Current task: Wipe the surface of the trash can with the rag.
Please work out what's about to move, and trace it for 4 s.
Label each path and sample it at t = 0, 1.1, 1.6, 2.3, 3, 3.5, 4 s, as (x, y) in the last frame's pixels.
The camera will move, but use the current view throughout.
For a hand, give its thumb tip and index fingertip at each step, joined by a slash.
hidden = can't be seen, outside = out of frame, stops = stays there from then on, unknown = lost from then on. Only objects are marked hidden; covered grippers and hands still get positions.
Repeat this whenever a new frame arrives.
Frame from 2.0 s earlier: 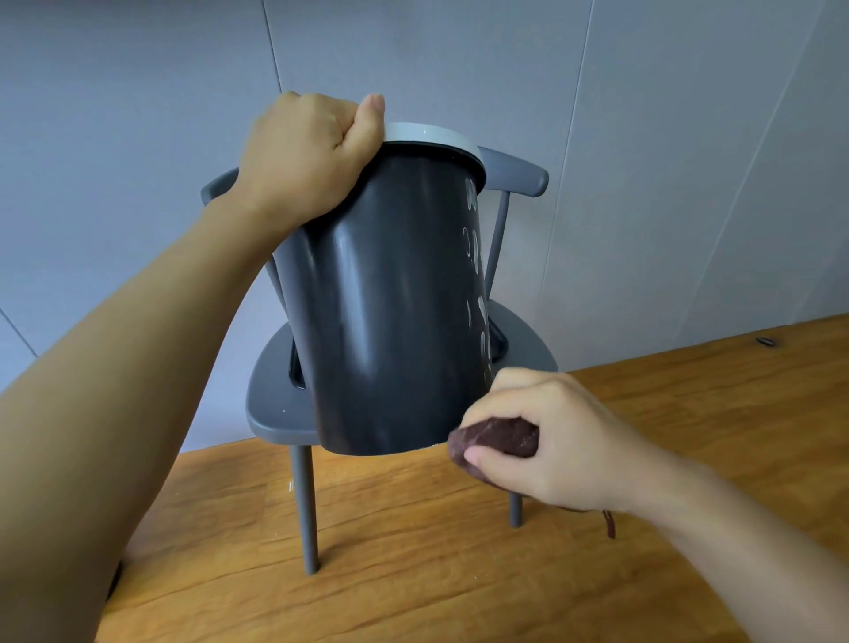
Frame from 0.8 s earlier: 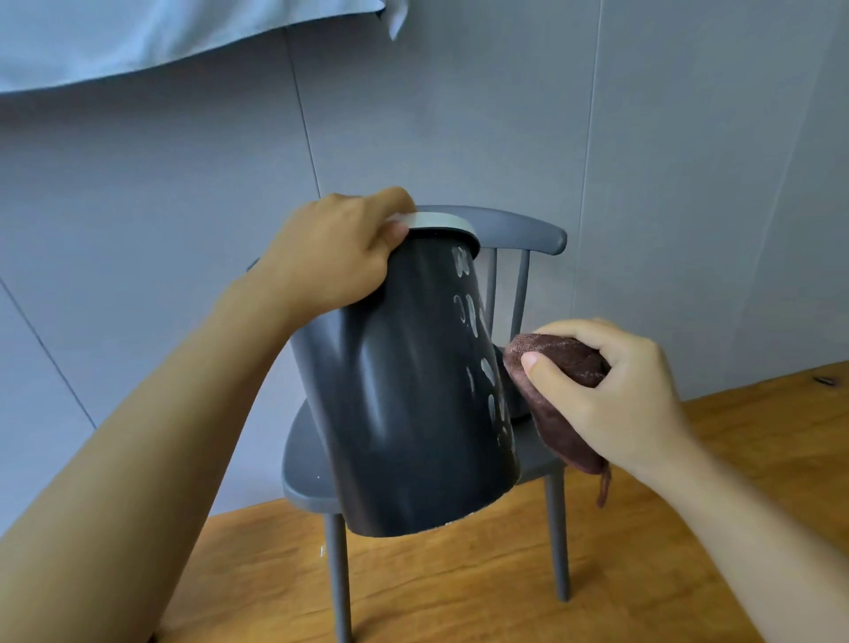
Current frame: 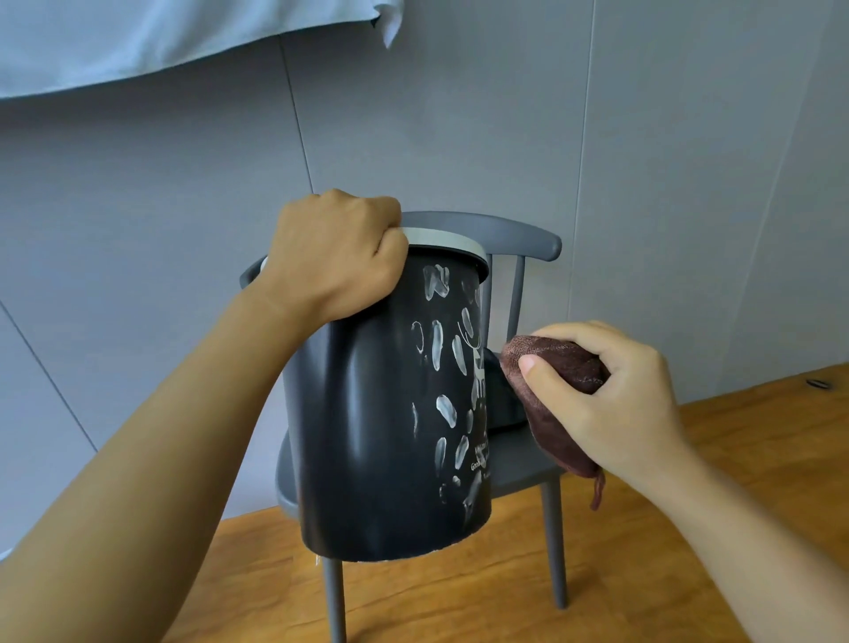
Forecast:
black trash can with deer print: (387, 398) (427, 395) (409, 397) (419, 392) (409, 392) stops
brown rag: (557, 392) (537, 337) (464, 304) (483, 281) (453, 302) (444, 306) (459, 288)
left hand: (384, 228)/(371, 239) (428, 214)/(390, 251) (403, 224)/(376, 255) (426, 220)/(392, 253) (409, 217)/(378, 254) (402, 213)/(372, 251) (411, 214)/(382, 250)
right hand: (535, 362)/(528, 341) (520, 311)/(515, 287) (448, 304)/(445, 283) (466, 280)/(467, 271) (434, 299)/(423, 296) (425, 309)/(415, 309) (442, 292)/(435, 285)

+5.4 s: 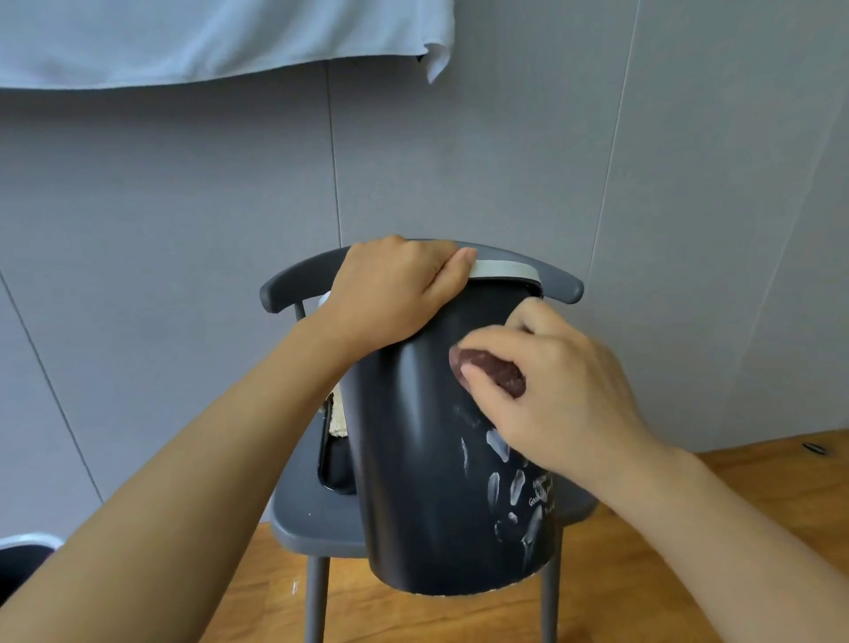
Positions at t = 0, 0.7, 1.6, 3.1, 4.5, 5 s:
brown rag: (491, 371) (492, 475) (519, 352) (509, 341) (510, 383) (491, 344)
right hand: (467, 367)/(457, 359) (469, 476)/(462, 474) (523, 327)/(551, 321) (511, 372)/(523, 309) (488, 392)/(480, 370) (463, 349)/(484, 320)

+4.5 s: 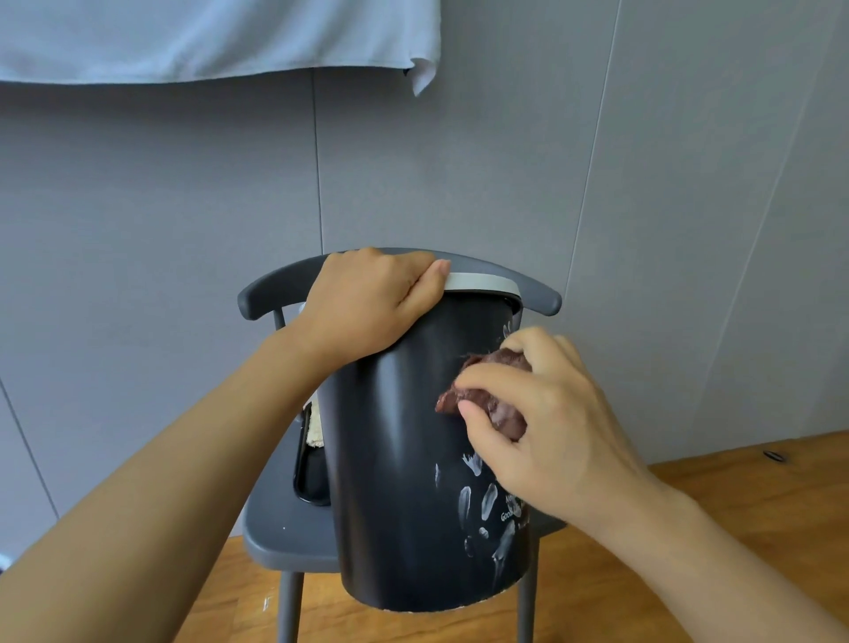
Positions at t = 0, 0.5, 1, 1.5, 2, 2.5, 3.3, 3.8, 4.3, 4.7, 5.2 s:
black trash can with deer print: (424, 441) (428, 439) (423, 439) (428, 431) (433, 426) (430, 421) (423, 415) (423, 412) (421, 412) (410, 417) (394, 434)
brown rag: (491, 395) (473, 356) (469, 407) (491, 422) (498, 455) (509, 465) (524, 588) (506, 548) (470, 566) (562, 500) (508, 490)
left hand: (439, 262)/(399, 292) (459, 263)/(416, 292) (451, 259)/(410, 288) (465, 263)/(417, 286) (478, 266)/(416, 284) (471, 264)/(410, 281) (451, 260)/(391, 281) (448, 260)/(389, 281) (444, 260)/(385, 284) (417, 265)/(406, 284) (361, 263)/(367, 275)
right hand: (469, 403)/(461, 381) (445, 361)/(466, 332) (448, 431)/(463, 370) (465, 431)/(479, 392) (477, 463)/(483, 430) (484, 474)/(495, 438) (497, 588)/(502, 564) (482, 546)/(492, 523) (449, 569)/(468, 546) (531, 495)/(539, 476) (484, 485)/(493, 458)

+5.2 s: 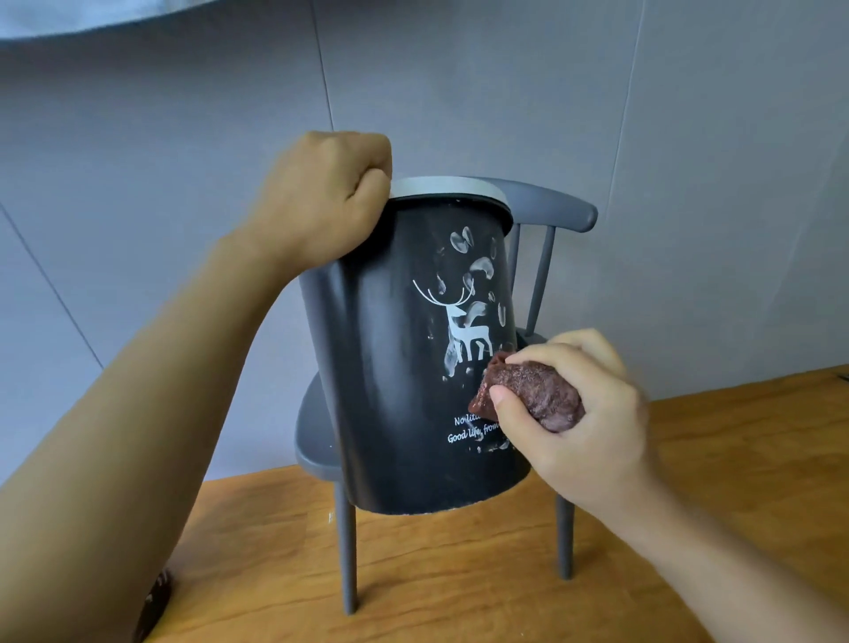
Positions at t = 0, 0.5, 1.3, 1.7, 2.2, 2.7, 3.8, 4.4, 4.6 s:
black trash can with deer print: (415, 347) (415, 354) (418, 362) (425, 362) (431, 364) (420, 363) (418, 362) (417, 358) (427, 364)
brown rag: (529, 392) (528, 391) (504, 237) (526, 232) (493, 242) (493, 273) (451, 328) (457, 325) (448, 289)
left hand: (365, 173)/(374, 188) (402, 170)/(367, 207) (408, 175)/(376, 208) (421, 175)/(388, 210) (442, 179)/(408, 214) (408, 175)/(375, 209) (409, 172)/(378, 207) (416, 171)/(380, 206) (443, 175)/(405, 210)
right hand: (504, 388)/(514, 364) (500, 384)/(510, 359) (485, 235)/(499, 218) (503, 227)/(515, 213) (467, 233)/(490, 228) (463, 290)/(495, 228) (432, 348)/(430, 312) (430, 350)/(431, 298) (421, 309)/(438, 247)

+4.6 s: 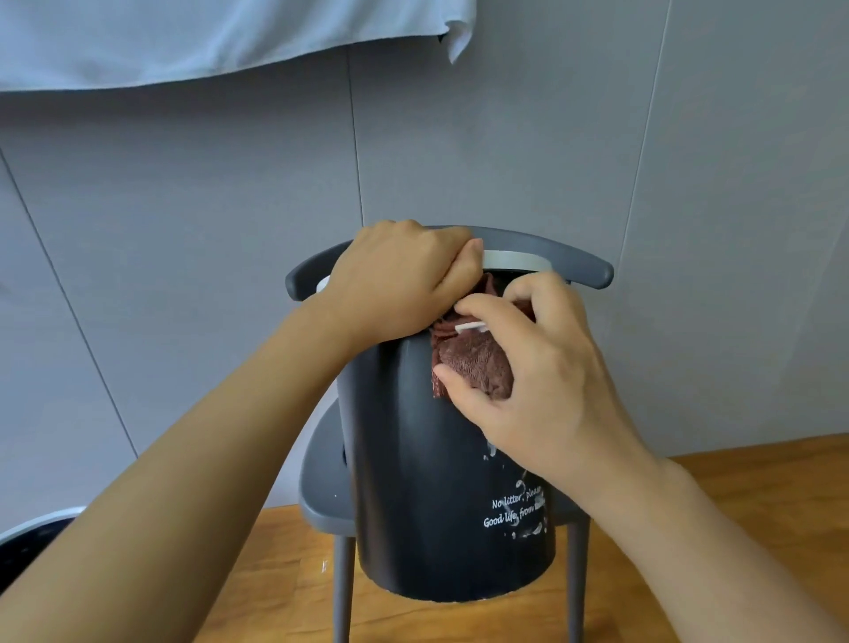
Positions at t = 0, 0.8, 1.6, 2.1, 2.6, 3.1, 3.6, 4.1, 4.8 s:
black trash can with deer print: (447, 427) (449, 423) (438, 409) (432, 397) (432, 392) (433, 394) (432, 392) (427, 390) (415, 408)
brown rag: (474, 353) (481, 406) (472, 438) (549, 383) (497, 473) (481, 434) (494, 476) (563, 514) (537, 395)
left hand: (473, 241)/(433, 272) (492, 239)/(442, 264) (471, 231)/(420, 252) (438, 224)/(394, 255) (451, 222)/(398, 251) (457, 226)/(400, 250) (458, 227)/(399, 251) (443, 227)/(382, 252) (411, 226)/(362, 259)
right hand: (446, 372)/(465, 311) (454, 431)/(463, 378) (448, 470)/(445, 427) (518, 387)/(529, 339) (474, 496)/(472, 453) (449, 464)/(465, 404) (464, 498)/(476, 446) (536, 525)/(540, 493) (513, 399)/(523, 357)

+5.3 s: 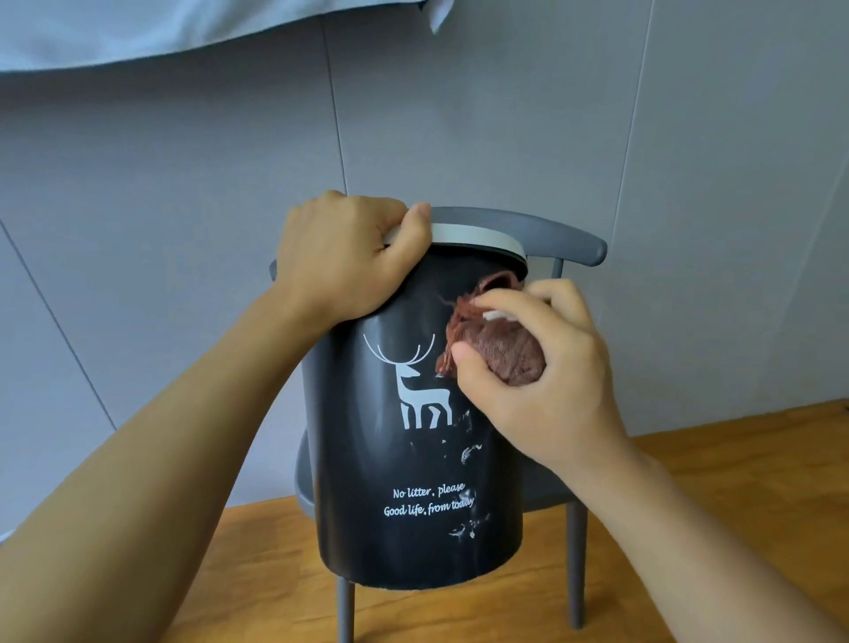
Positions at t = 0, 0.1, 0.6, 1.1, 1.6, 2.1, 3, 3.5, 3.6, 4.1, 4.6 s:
black trash can with deer print: (414, 404) (412, 404) (416, 408) (412, 390) (419, 400) (406, 387) (405, 385) (399, 379) (397, 376) (396, 383) (409, 395)
brown rag: (495, 342) (489, 376) (508, 335) (484, 473) (474, 322) (440, 464) (455, 530) (499, 423) (494, 475) (548, 419) (532, 409)
left hand: (419, 205)/(360, 240) (414, 205)/(356, 233) (424, 205)/(364, 239) (409, 198)/(353, 228) (450, 219)/(370, 244) (437, 210)/(360, 236) (424, 209)/(349, 233) (410, 208)/(339, 236) (409, 207)/(337, 236) (409, 211)/(337, 238) (445, 218)/(369, 244)
right hand: (461, 350)/(478, 311) (454, 385)/(466, 354) (476, 336)/(492, 307) (455, 475)/(468, 446) (443, 324)/(458, 294) (412, 477)/(435, 450) (426, 539)/(449, 515) (460, 443)/(471, 393) (453, 497)/(462, 445) (520, 497)/(554, 363) (498, 473)/(519, 392)

